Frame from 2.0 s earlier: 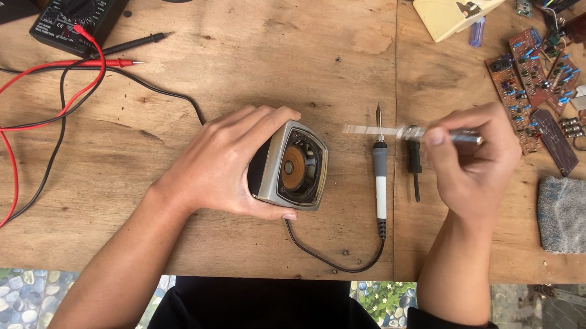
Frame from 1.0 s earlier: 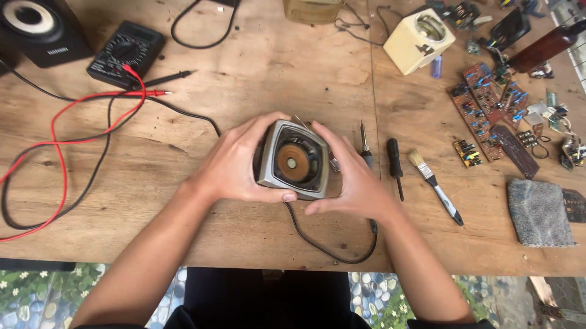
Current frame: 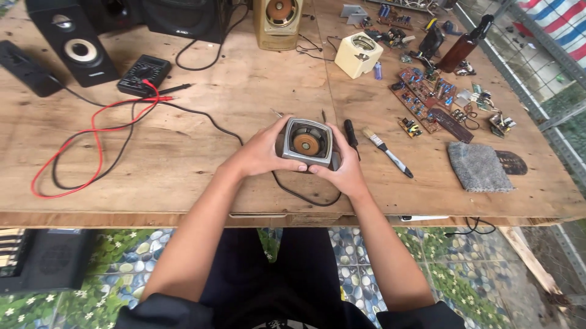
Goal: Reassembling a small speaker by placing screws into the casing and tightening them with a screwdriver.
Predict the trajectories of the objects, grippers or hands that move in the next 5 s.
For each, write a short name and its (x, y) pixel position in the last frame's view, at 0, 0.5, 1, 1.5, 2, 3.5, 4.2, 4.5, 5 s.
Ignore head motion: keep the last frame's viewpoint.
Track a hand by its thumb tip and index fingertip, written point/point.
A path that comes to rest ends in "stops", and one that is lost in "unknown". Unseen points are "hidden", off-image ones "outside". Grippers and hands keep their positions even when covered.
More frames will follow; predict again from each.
small silver and black speaker: (307, 143) (305, 145) (307, 143) (306, 144) (306, 144) (306, 144) (302, 138) (292, 104) (269, 88)
clear-handled screwdriver: (279, 114) (279, 114) (279, 114) (279, 114) (279, 114) (279, 114) (279, 114) (285, 114) (293, 113)
left hand: (307, 173)/(301, 118) (317, 177)/(301, 119) (267, 277)/(267, 273) (245, 225)/(226, 217) (250, 234)/(228, 217) (249, 220)/(214, 234) (268, 207)/(262, 180) (307, 134)/(295, 93) (276, 110)/(261, 62)
right hand: (306, 170)/(326, 123) (304, 172)/(325, 123) (308, 163)/(325, 122) (306, 166)/(326, 121) (306, 166)/(327, 122) (308, 163)/(325, 124) (303, 159)/(322, 119) (298, 131)/(302, 86) (280, 122)/(287, 67)

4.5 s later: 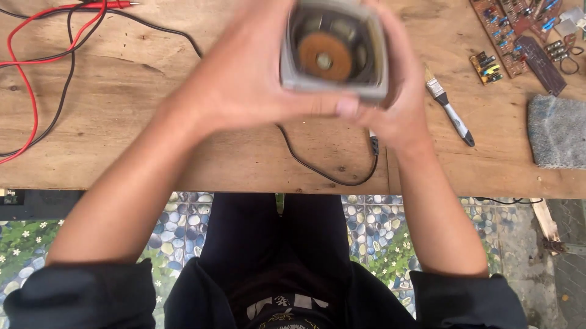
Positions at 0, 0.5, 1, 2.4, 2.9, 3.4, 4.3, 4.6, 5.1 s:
small silver and black speaker: (334, 48) (289, 2) (281, 31) (291, 55) (290, 53) (289, 56) (285, 61) (278, 61) (280, 65)
clear-handled screwdriver: (308, 45) (321, 40) (333, 34) outside outside outside outside outside outside
left hand: (358, 117)/(343, 22) (300, 54)/outside (291, 83)/outside (293, 103)/(284, 9) (294, 99)/(288, 9) (294, 105)/(288, 7) (292, 109)/(290, 17) (286, 113)/(283, 11) (290, 115)/(285, 20)
right hand: (340, 106)/(357, 5) (305, 75)/outside (337, 51)/(342, 42) outside outside outside outside (347, 16)/(370, 2) (350, 25)/outside

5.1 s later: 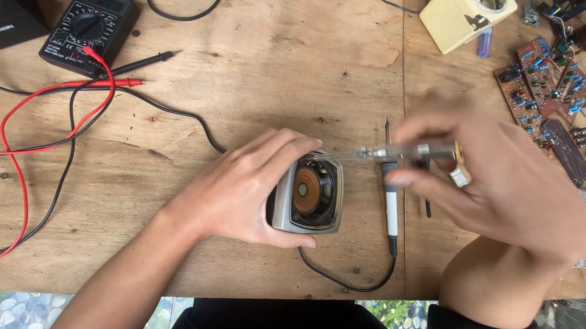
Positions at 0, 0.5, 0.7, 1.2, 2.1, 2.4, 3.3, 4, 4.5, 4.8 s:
clear-handled screwdriver: (385, 153) (378, 148) (379, 154) (380, 152) (375, 157) (378, 162) (425, 218) (367, 224) (363, 222) (358, 213)
right hand: (393, 181)/(404, 135) (398, 133)/(403, 137) (396, 167)/(412, 151) (387, 162)/(408, 143) (382, 162)/(397, 155) (388, 186)/(396, 150) (437, 239)/(433, 197) (372, 243)/(388, 217) (369, 239)/(437, 234) (360, 219)/(391, 206)

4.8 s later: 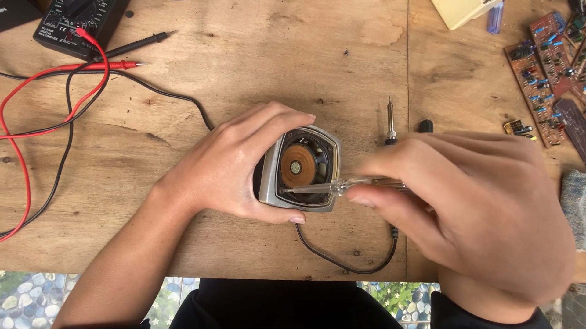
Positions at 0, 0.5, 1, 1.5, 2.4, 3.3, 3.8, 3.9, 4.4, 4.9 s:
clear-handled screwdriver: (353, 186) (355, 193) (357, 189) (349, 194) (359, 197) (353, 201) (349, 199) (349, 199) (351, 187) (352, 195)
right hand: (354, 192)/(387, 179) (359, 202)/(411, 199) (379, 210)/(385, 182) (373, 231)/(357, 177) (376, 244)/(376, 164) (379, 222)/(382, 206) (358, 228)/(376, 192) (354, 224)/(378, 192) (368, 203)/(364, 176) (356, 218)/(384, 196)

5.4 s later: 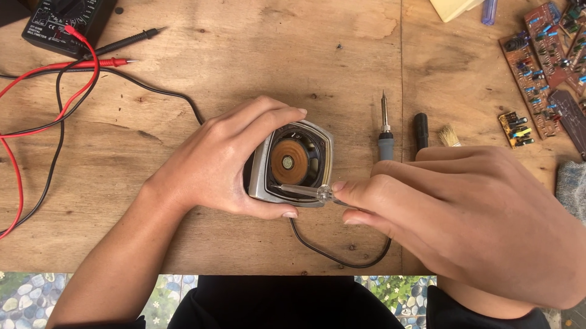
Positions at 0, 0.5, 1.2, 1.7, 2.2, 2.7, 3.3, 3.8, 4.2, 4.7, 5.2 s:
small silver and black speaker: (289, 163) (293, 164) (200, 71) (263, 98) (264, 103) (264, 102) (265, 103) (265, 103) (265, 102) (269, 104) (263, 99)
clear-handled screwdriver: (331, 194) (332, 196) (506, 71) (376, 116) (358, 116) (360, 123) (354, 130) (358, 136) (366, 123) (358, 128) (350, 124)
left hand: (296, 214)/(301, 117) (291, 230)/(305, 119) (197, 100)/(157, 7) (282, 142)/(238, 46) (277, 149)/(247, 51) (277, 148)/(247, 50) (279, 150)/(249, 52) (281, 150)/(248, 52) (281, 151)/(248, 53) (281, 154)/(253, 53) (279, 145)/(242, 47)
right hand: (350, 216)/(353, 190) (352, 224)/(354, 202) (570, 92)/(551, 112) (397, 131)/(393, 108) (370, 127)/(369, 109) (369, 135)/(372, 115) (365, 141)/(358, 126) (370, 150)/(373, 132) (382, 135)/(390, 122) (363, 139)/(397, 132) (357, 139)/(385, 128)

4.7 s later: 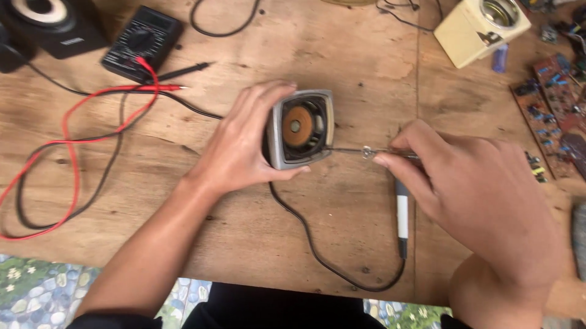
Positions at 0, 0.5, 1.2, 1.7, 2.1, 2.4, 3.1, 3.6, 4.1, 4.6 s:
clear-handled screwdriver: (378, 154) (371, 149) (382, 151) (383, 142) (382, 139) (374, 154) (377, 151) (374, 142) (381, 148) (377, 143)
right hand: (383, 163)/(412, 159) (377, 162)/(402, 155) (395, 163)/(409, 155) (392, 151)/(405, 143) (389, 146)/(404, 140) (390, 170)/(404, 166) (389, 164)/(394, 155) (379, 146)/(412, 144) (391, 161)/(399, 147) (378, 154)/(390, 119)

